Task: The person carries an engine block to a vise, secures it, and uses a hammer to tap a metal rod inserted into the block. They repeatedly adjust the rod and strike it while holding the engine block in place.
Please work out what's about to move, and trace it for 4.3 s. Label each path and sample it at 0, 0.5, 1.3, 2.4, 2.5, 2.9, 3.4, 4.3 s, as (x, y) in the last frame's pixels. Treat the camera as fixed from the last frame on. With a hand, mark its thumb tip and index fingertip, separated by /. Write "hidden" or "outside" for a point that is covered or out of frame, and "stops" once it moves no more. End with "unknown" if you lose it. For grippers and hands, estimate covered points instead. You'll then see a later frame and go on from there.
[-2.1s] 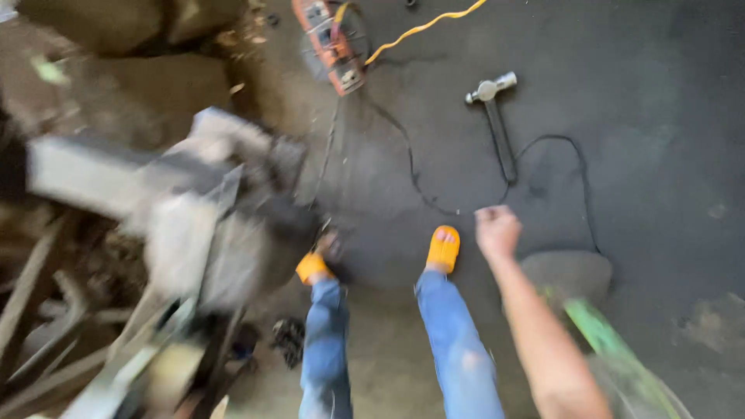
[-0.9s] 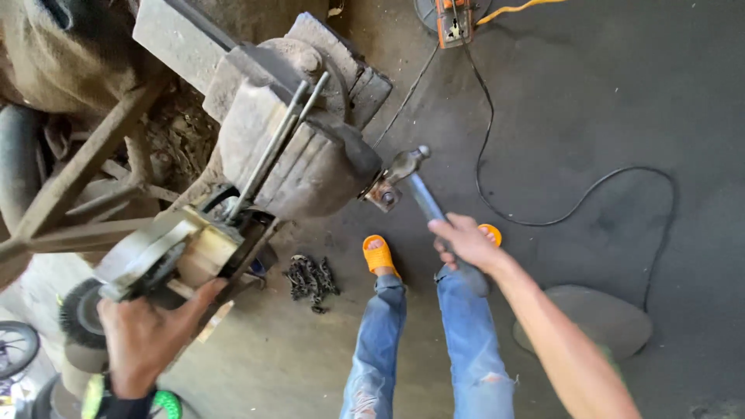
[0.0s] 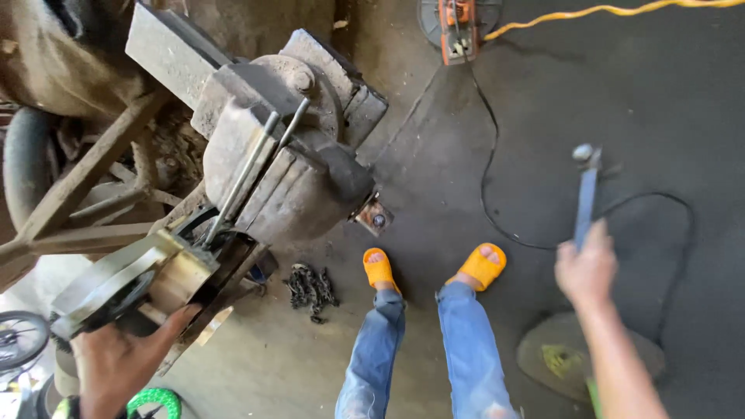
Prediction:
ball-peen hammer: (587, 198) (587, 163) stops
engine block half with long studs: (151, 283) (146, 276) (202, 261) (219, 245) (221, 241) (144, 263) (147, 261) (131, 279)
metal vise handle: (375, 218) (375, 218) (375, 218) (375, 218) (375, 218) (372, 231) (352, 232) (305, 274)
left hand: (192, 310)/(156, 290) (179, 309)/(144, 268) (142, 305)/(111, 263) (108, 257)/(103, 252) (105, 256)/(100, 251) (117, 254)/(116, 257) (118, 251)/(119, 251) (100, 257)/(120, 241)
right hand: (566, 241)/(591, 226) (476, 251)/(479, 246) (267, 222)/(222, 215) (313, 239)/(296, 237) (329, 241)/(319, 242) (373, 233)/(385, 216) (357, 229)/(380, 201) (384, 216)/(374, 259)

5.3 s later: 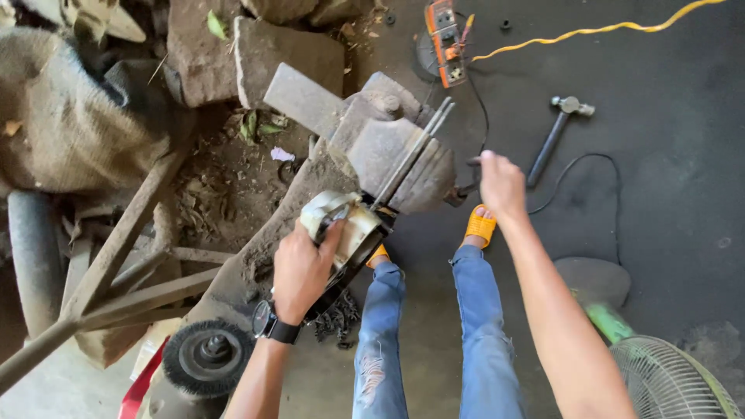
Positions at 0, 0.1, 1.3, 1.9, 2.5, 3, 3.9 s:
ball-peen hammer: (554, 134) (554, 134) (574, 129) (466, 251) (434, 257) (427, 266) (442, 216)
engine block half with long studs: (343, 236) (343, 239) (322, 259) (317, 230) (318, 232) (319, 236) (318, 228)
metal vise handle: (471, 184) (469, 188) (440, 188) stops
left hand: (337, 225)/(322, 224) (339, 225)/(327, 225) (308, 201)/(280, 203) (310, 187)/(278, 194) (314, 188)/(282, 183) (316, 190)/(289, 189) (315, 187)/(289, 181)
right hand: (497, 151)/(484, 160) (479, 163)/(477, 160) (564, 133)/(567, 137) (481, 262)/(476, 244) (444, 264)/(433, 252) (443, 265)/(431, 255) (444, 240)/(431, 225)

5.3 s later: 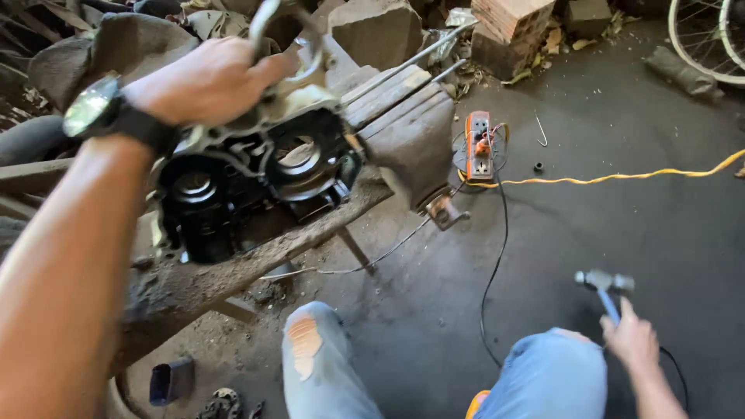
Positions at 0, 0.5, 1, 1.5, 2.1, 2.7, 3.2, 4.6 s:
ball-peen hammer: (611, 308) (597, 330) stops
engine block half with long studs: (256, 163) (300, 118) (297, 111) (303, 130) (310, 141) (298, 130) (214, 132) (260, 169)
metal vise handle: (454, 218) (454, 218) (461, 209) (478, 175) (451, 220) (503, 161) (405, 190) (405, 190)
left hand: (284, 63)/(253, 97) (295, 82)/(257, 93) (288, 97)/(262, 103) (292, 132)/(271, 122) (294, 142)/(269, 123) (280, 128)/(255, 123) (189, 116)/(178, 125) (207, 295)/(236, 180)
right hand: (600, 318)/(617, 295) (593, 290)/(615, 286) (515, 213)/(476, 216) (532, 210)/(466, 201) (509, 260)/(489, 268) (543, 195)/(486, 197) (398, 333)/(388, 335) (277, 177)/(322, 199)

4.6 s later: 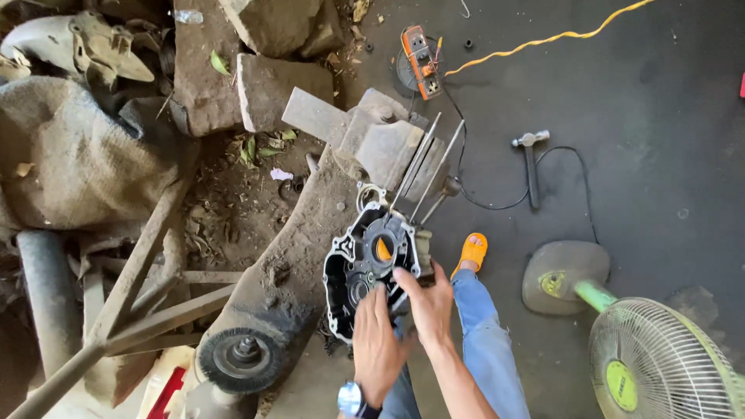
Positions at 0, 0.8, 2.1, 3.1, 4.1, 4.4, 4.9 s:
engine block half with long studs: (375, 265) (379, 248) (375, 257) stops
metal vise handle: (435, 205) (435, 205) (452, 217) (467, 200) (452, 167) stops
left hand: (414, 339)/(385, 289) (384, 290)/(350, 257) (379, 299)/(346, 264) stops
right hand: (400, 274)/(413, 259) (392, 272)/(403, 245) (452, 236)/(445, 232) (488, 216)/(472, 197) (462, 152)/(457, 142) (458, 158)/(453, 152) (454, 164)/(449, 155)

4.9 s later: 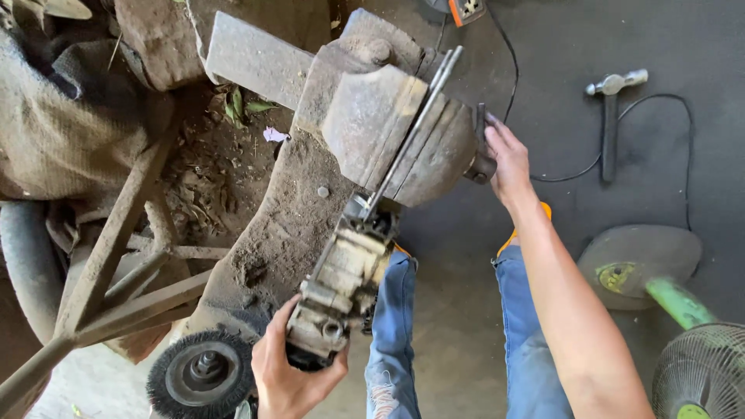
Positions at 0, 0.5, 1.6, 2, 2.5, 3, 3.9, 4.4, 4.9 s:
engine block half with long studs: (341, 284) (340, 293) (341, 291) (339, 296) (343, 293) (349, 301) (308, 283) (293, 267) (281, 252)
metal vise handle: (481, 137) (480, 137) (475, 159) (473, 174) (473, 223) (473, 191) (469, 161) stops
left hand: (341, 345)/(294, 299) (346, 354)/(294, 308) (344, 351)/(293, 302) (341, 355)/(291, 308) (346, 356)/(295, 306) (315, 340)/(311, 314) (330, 333)/(274, 297) unknown
right hand: (488, 130)/(484, 116) (486, 131)/(483, 117) (487, 139)/(478, 128) (464, 174)/(451, 183) (451, 258)/(463, 230) (495, 202)/(481, 187) (579, 173)/(598, 164) (599, 119)/(624, 109) (598, 117)/(586, 115)

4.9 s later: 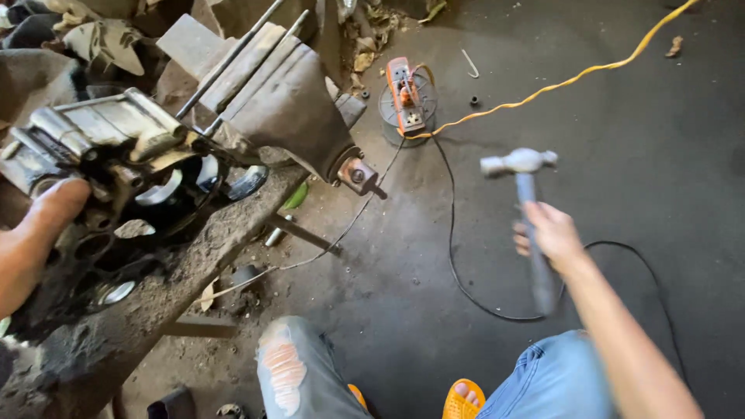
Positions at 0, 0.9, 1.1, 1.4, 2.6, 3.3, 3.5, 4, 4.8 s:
ball-peen hammer: (531, 212) (453, 213) (508, 173) (442, 230) (575, 261) stops
engine block half with long studs: (111, 186) (115, 184) (112, 185) (124, 178) (96, 130) (161, 196) (181, 227) (176, 239) (129, 155)
left hand: (84, 191)/(85, 179) (94, 197)/(54, 188) (93, 199)/(80, 198) (98, 188)/(56, 174) (58, 170)/(27, 127) (48, 151)/(54, 167) (32, 145)/(37, 177) (45, 144)/(45, 177) (89, 181)/(60, 120)
right hand: (526, 207)/(518, 212) (448, 209)/(451, 219) (492, 173)/(489, 184) (437, 226)/(441, 236) (334, 245)/(305, 257) (225, 195)/(196, 192) (258, 236)/(234, 234) (276, 261)/(271, 262) (372, 206)/(365, 186)

